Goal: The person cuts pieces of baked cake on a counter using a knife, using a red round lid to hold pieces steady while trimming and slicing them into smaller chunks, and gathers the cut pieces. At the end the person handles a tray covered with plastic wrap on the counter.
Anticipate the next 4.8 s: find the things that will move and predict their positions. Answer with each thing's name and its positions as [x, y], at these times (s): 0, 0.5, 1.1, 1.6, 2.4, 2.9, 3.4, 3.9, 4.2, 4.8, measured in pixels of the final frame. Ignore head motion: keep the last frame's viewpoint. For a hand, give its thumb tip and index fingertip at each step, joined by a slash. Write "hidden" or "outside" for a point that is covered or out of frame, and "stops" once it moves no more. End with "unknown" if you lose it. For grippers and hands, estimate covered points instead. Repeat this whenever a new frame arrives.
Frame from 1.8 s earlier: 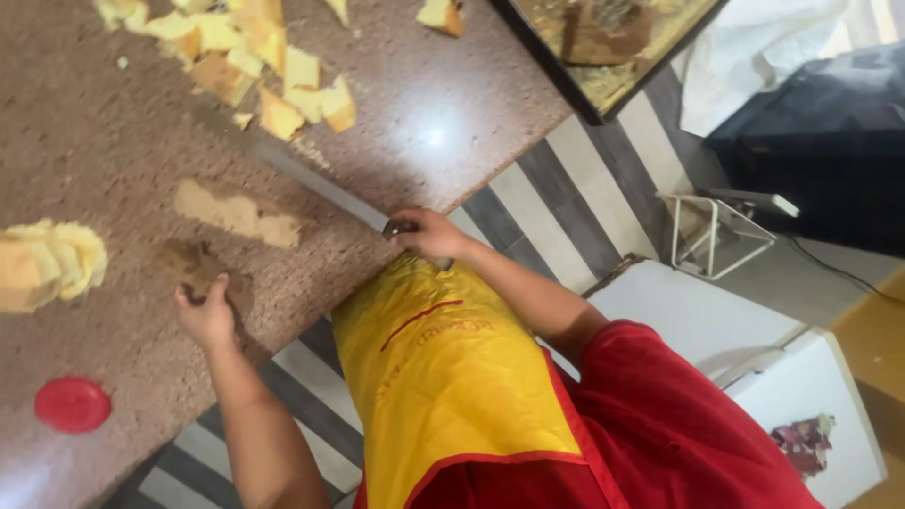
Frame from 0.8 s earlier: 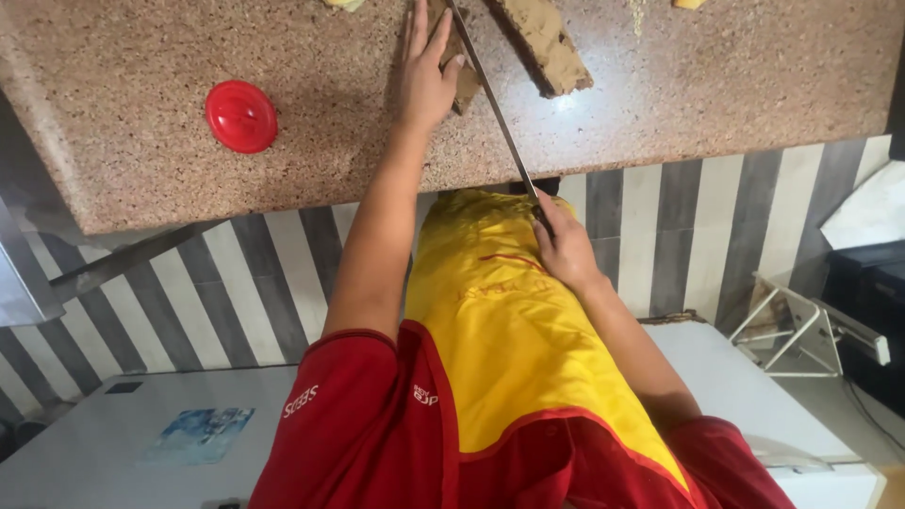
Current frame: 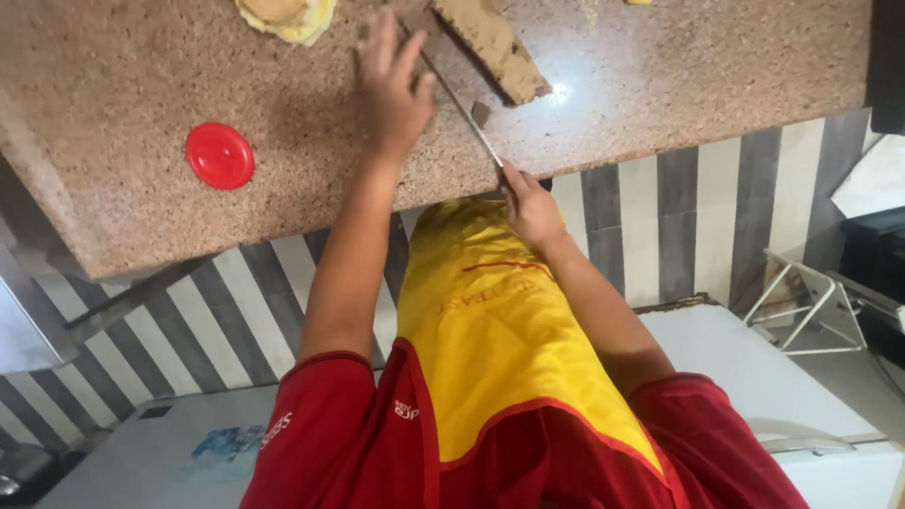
long knife with wooden handle: [460, 106] [556, 53] [619, 5] [619, 5] [596, 1] [585, 62] [691, 92] [717, 138] [552, 129] [431, 126]
red round lid: [219, 156] [219, 156] [219, 156] [219, 156] [282, 175] [297, 201] [371, 175] [445, 132] [449, 132] [419, 124]
darker brown cake strip: [403, 71] [414, 106] [416, 53] [414, 79] stops
lighter brown cake strip: [492, 48] [482, 39] [470, 27] [439, 171] stops
right hand: [506, 195]/[504, 164] [571, 125]/[570, 87] [486, 99]/[501, 38] [556, 94]/[571, 56] [639, 69]/[656, 31] [685, 107]/[694, 70] [856, 147]/[858, 140] outside/[875, 137] [763, 27]/[734, 27] outside

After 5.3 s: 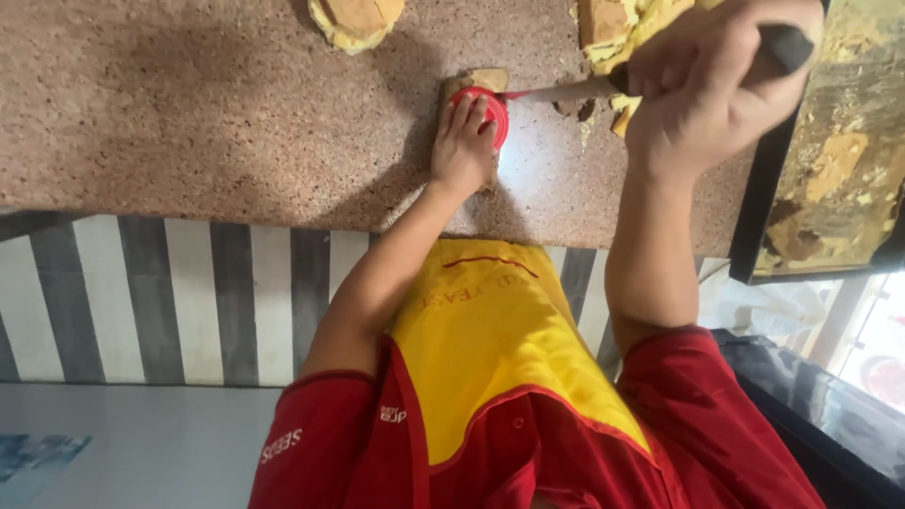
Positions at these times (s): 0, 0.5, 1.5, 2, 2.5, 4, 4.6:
long knife with wooden handle: [594, 88] [635, 16] [437, 84] [434, 97] [419, 115] [451, 146] [493, 164]
red round lid: [484, 115] [482, 114] [481, 110] [471, 96] [479, 91] [493, 107] [493, 113]
left hand: [496, 152]/[490, 127] [495, 145]/[491, 122] [503, 141]/[501, 113] [505, 131]/[504, 113] [512, 126]/[512, 104] [495, 101]/[507, 99] [498, 105]/[508, 102]
right hand: [738, 35]/[707, 28] [603, 63]/[586, 48] [467, 103]/[495, 82] [446, 113]/[482, 119] [443, 171]/[481, 176] [545, 263]/[525, 226] [562, 288]/[568, 271]

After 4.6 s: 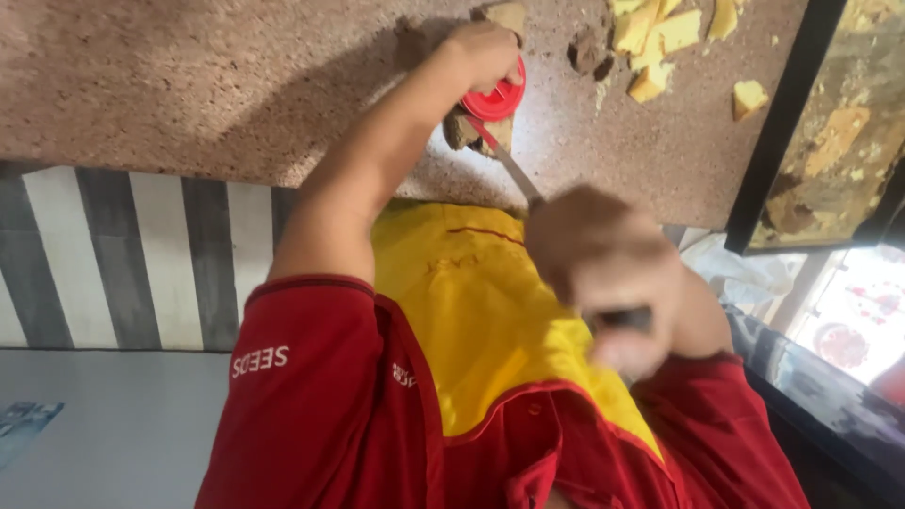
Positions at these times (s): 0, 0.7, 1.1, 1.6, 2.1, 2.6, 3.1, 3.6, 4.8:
long knife with wooden handle: [520, 181] [557, 164] [584, 174] [640, 177] [662, 185] [656, 94] [543, 160] stops
red round lid: [495, 92] [497, 90] [497, 93] [497, 96] [488, 100] [480, 95] [259, 88] outside outside
darker brown cake strip: [440, 71] [440, 71] [440, 71] [440, 71] [440, 71] [440, 71] [440, 71] [426, 64] outside
lighter brown cake strip: [468, 166] [468, 166] [468, 166] [468, 166] [468, 166] [468, 166] [468, 166] [455, 66] outside
brown cake end pieces: [478, 134] [478, 134] [478, 134] [478, 134] [478, 134] [478, 134] [478, 134] [443, 131] [487, 103]
left hand: [500, 82]/[510, 79] [503, 80]/[510, 79] [504, 84]/[509, 81] [497, 90]/[510, 87] [482, 84]/[504, 94] [474, 133]/[494, 57] [350, 90]/[303, 21] [413, 161]/[405, 57] [358, 196]/[364, 175]
right hand: [597, 339]/[591, 304] [660, 257]/[619, 244] [715, 275]/[654, 273] [781, 286]/[736, 235] [789, 297]/[744, 262] [731, 169]/[726, 165] [510, 131]/[543, 90] [432, 111]/[417, 39] outside

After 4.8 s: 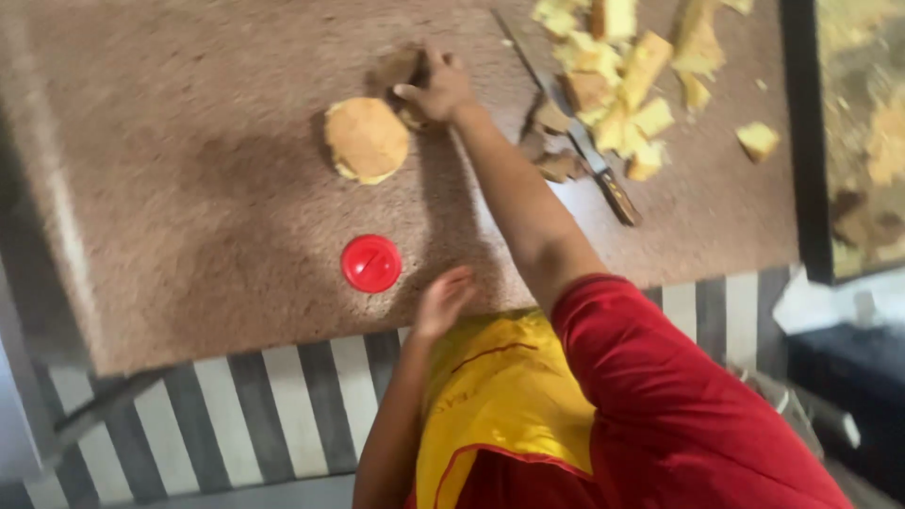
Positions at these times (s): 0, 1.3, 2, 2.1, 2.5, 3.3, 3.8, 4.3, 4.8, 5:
darker brown cake strip: [400, 73] [244, 143] stops
lighter brown cake strip: [420, 78] [272, 157] stops
black baking tray with crumbs: [855, 141] [855, 141] [844, 102] [837, 87] [749, 77] [730, 75] [824, 105] [744, 325] [686, 244] [668, 228]
dark brown cake scraps: [863, 223] [772, 259] hidden hidden hidden hidden hidden hidden hidden hidden
left hand: [472, 285]/[471, 266] [711, 253]/[752, 220] [669, 60]/[674, 30] [736, 16]/outside outside outside outside [550, 267]/[543, 248] [581, 267]/[582, 266] [588, 264]/[587, 260]
right hand: [404, 100]/[428, 43] [611, 297]/[618, 284] [722, 220]/[751, 200] [737, 237]/[773, 224] [714, 267]/[707, 266] [687, 265]/[681, 262] [791, 306]/[801, 286] [741, 407]/[754, 387] [711, 349]/[724, 338] [742, 371]/[777, 371]

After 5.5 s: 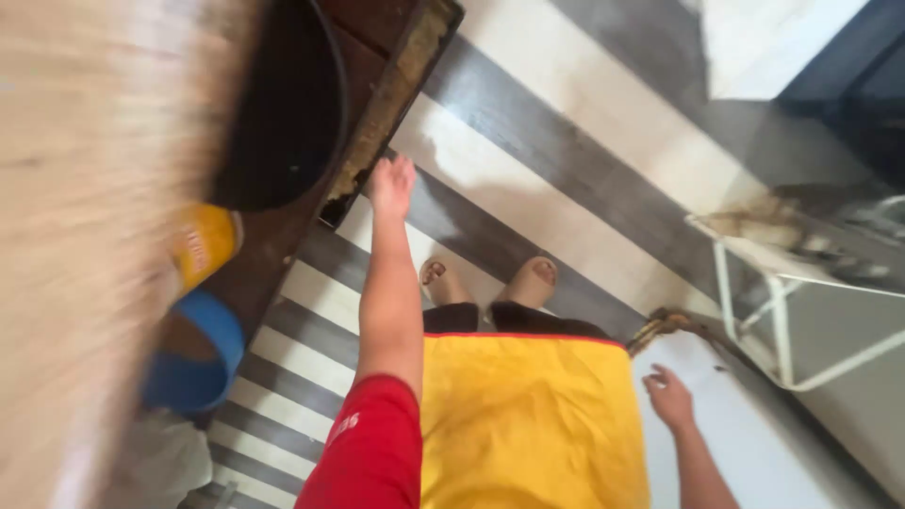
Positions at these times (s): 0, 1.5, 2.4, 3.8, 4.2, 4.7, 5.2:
black baking tray: hidden [180, 55] [195, 286] [296, 252] stops
brown sheet cake: hidden [186, 59] [178, 382] [311, 372] stops
translucent wrap sheet: hidden hidden hidden [329, 365] [329, 365] [352, 345] [347, 360]
left hand: [385, 166]/[392, 163] [296, 200]/[291, 204] [295, 369]/[270, 350] [376, 429]/[379, 433] [400, 410]/[400, 404] [398, 380]/[397, 388] [385, 387]/[378, 391]
right hand: [642, 372]/[651, 359] outside [386, 362]/[313, 366] [414, 314]/[402, 309] [417, 289]/[417, 285] [432, 286]/[433, 280] [420, 297]/[422, 300]

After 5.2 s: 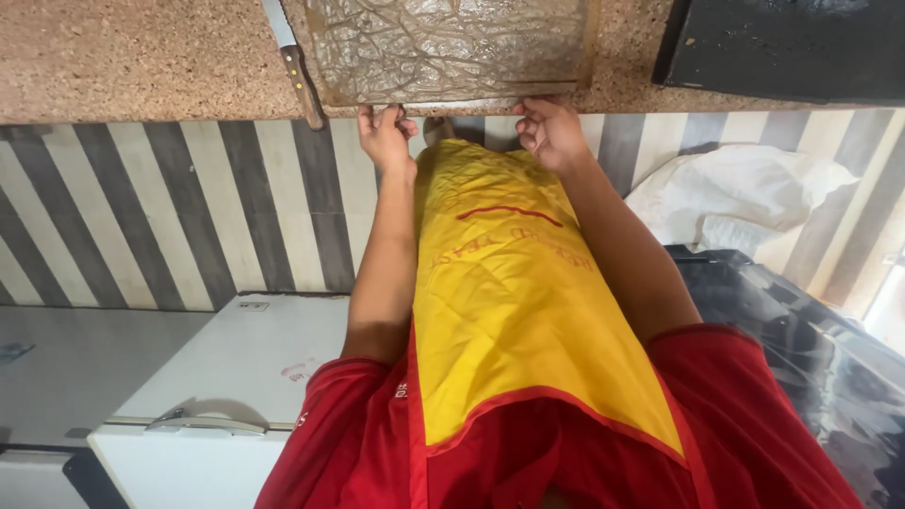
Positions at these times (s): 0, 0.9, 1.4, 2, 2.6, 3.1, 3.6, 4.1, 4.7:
translucent wrap sheet: [450, 59] [468, 65] [455, 60] [467, 64] [466, 66] [492, 50] [489, 49] [500, 47] [489, 58]
left hand: [392, 105]/[375, 96] [420, 133]/[420, 116] [456, 128]/[458, 113] [450, 135]/[461, 122] [437, 127]/[448, 116] [463, 89]/[474, 82] [546, 97]/[543, 92] [524, 100]/[506, 75] [492, 83]/[487, 79]
right hand: [530, 99]/[527, 102] [526, 101]/[534, 91] [517, 103]/[520, 95] [556, 93]/[558, 99] [571, 93]/[570, 96] [610, 52]/[588, 67] [589, 93]/[607, 66] [601, 76]/[612, 61] [593, 83]/[604, 65]

